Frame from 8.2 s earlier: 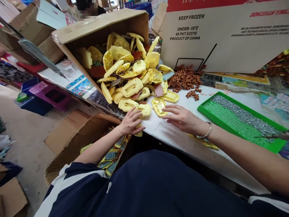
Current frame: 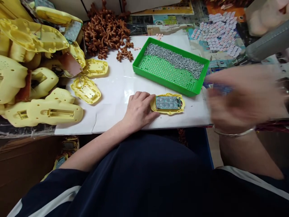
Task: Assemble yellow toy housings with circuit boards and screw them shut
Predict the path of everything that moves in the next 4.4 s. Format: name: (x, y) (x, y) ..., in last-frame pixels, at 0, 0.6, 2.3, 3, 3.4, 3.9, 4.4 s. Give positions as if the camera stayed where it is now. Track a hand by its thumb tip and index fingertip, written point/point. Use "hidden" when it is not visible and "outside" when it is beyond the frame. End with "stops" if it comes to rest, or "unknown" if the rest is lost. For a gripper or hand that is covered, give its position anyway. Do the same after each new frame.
grey electric screwdriver: (270, 45) (270, 45) hidden outside outside outside outside
left hand: (159, 112)/(155, 97) (164, 112)/(156, 96) (158, 110)/(160, 102) (183, 90)/(184, 84) (178, 88)/(176, 89) (191, 80)/(192, 80) (168, 102)/(167, 89)
right hand: (193, 88)/(183, 86) (163, 109)/(159, 102) unknown

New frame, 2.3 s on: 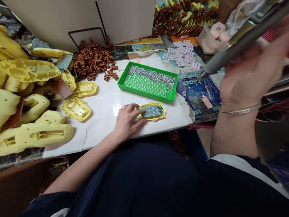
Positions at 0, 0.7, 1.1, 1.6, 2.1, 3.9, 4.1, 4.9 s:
grey electric screwdriver: hidden (225, 32) (216, 41) (240, 42) (209, 56) hidden (151, 95) hidden
left hand: (144, 118)/(145, 111) (161, 99)/(160, 94) (157, 97)/(156, 99) (167, 90)/(168, 90) (149, 110)/(148, 99) (146, 118)/(146, 113) (145, 118)/(146, 112) (142, 118)/(140, 119)

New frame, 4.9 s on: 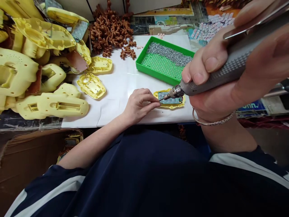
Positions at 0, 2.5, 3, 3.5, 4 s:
yellow toy housing with circuit board: (169, 99) (165, 96) (156, 98) (156, 98) (150, 101)
grey electric screwdriver: hidden (267, 34) (265, 30) (258, 47) (258, 47)
left hand: (162, 104)/(158, 105) (157, 106)/(156, 94) unknown

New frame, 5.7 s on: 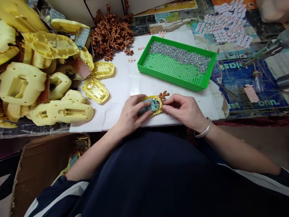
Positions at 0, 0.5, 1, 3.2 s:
right hand: (161, 106)/(163, 108) (163, 98)/(166, 99) (157, 96)/(158, 98) (155, 87)/(154, 92)

